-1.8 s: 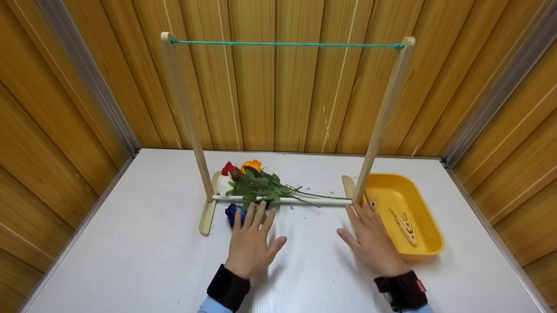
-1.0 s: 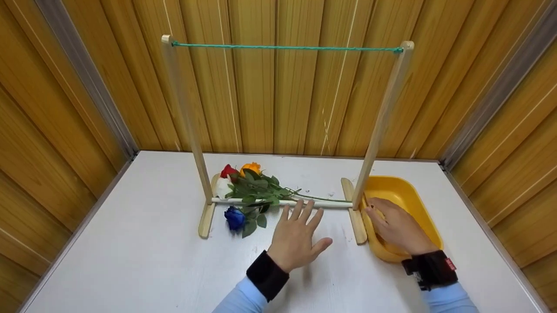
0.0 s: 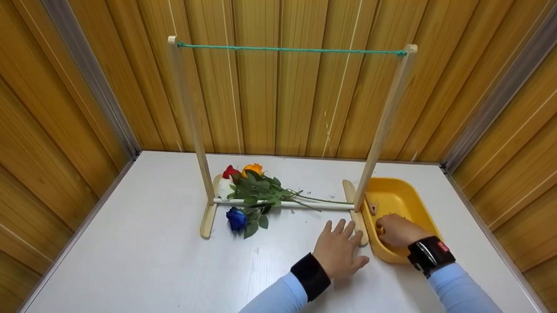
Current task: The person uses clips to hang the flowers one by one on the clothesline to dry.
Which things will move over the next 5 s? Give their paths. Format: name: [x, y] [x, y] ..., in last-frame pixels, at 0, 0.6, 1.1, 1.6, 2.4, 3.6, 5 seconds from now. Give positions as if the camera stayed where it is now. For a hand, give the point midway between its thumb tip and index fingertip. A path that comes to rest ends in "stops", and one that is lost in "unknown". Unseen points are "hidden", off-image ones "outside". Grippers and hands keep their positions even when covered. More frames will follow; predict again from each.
beige clip with hook: [380, 230] [381, 234] [379, 216] [348, 218] [326, 231] [319, 222] [331, 216]
right hand: [383, 239] [385, 239] [388, 222] [357, 222] [332, 232] [327, 222] [333, 221]

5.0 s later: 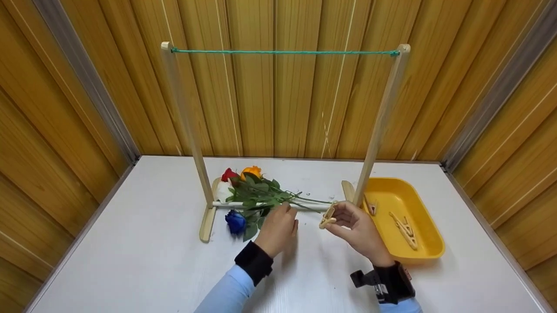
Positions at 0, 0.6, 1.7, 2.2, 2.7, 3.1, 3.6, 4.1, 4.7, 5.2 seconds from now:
blue rose: [252, 218] [248, 216] [240, 214] [240, 196] [246, 199] [281, 195] [289, 212] [296, 224] [297, 228] [298, 232]
left hand: [301, 220] [286, 214] [277, 204] [274, 198] [280, 201] [287, 199] [291, 199] [286, 211] [283, 223] [280, 233]
right hand: [331, 222] [336, 219] [339, 218] stops

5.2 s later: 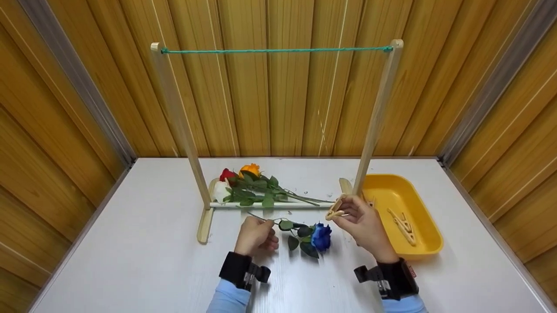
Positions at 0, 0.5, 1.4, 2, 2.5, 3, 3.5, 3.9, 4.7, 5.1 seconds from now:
blue rose: [296, 231] [293, 228] [299, 230] [304, 232] [305, 235] [304, 238] [303, 239] [304, 241] [307, 246] [305, 240]
left hand: [278, 232] [281, 231] [288, 245] [287, 238] [272, 238] [271, 241] [283, 240] [290, 243] [292, 241] [288, 226]

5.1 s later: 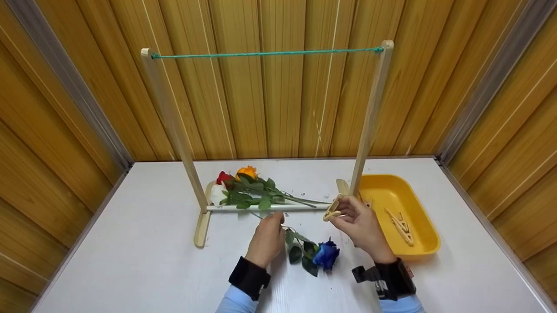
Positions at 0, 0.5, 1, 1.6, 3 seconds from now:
blue rose: [301, 243] [301, 231] [299, 228] [305, 219] [333, 165]
beige clip with hook: [332, 211] [333, 212] [332, 211] [339, 204] [369, 101]
left hand: [285, 228] [286, 213] [291, 210] [303, 195] [344, 129]
right hand: [336, 215] [336, 215] [337, 215] [343, 209] [373, 108]

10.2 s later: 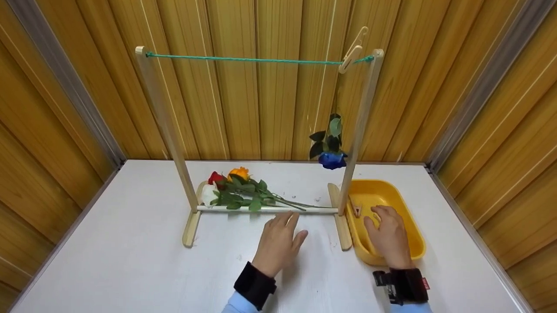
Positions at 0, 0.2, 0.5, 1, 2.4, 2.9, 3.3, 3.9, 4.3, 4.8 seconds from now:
beige clip with hook: [389, 233] [389, 233] [389, 233] [385, 229] [383, 228] [369, 244] [366, 239] [362, 222] [351, 219] [332, 216]
left hand: [306, 224] [316, 227] [332, 232] [348, 239] [341, 240] [340, 239] [339, 239] [337, 236] [337, 234] [335, 230]
right hand: [373, 216] [382, 219] [389, 225] [388, 234] [392, 230] [375, 239] [372, 244] [361, 224] [350, 224] [334, 223]

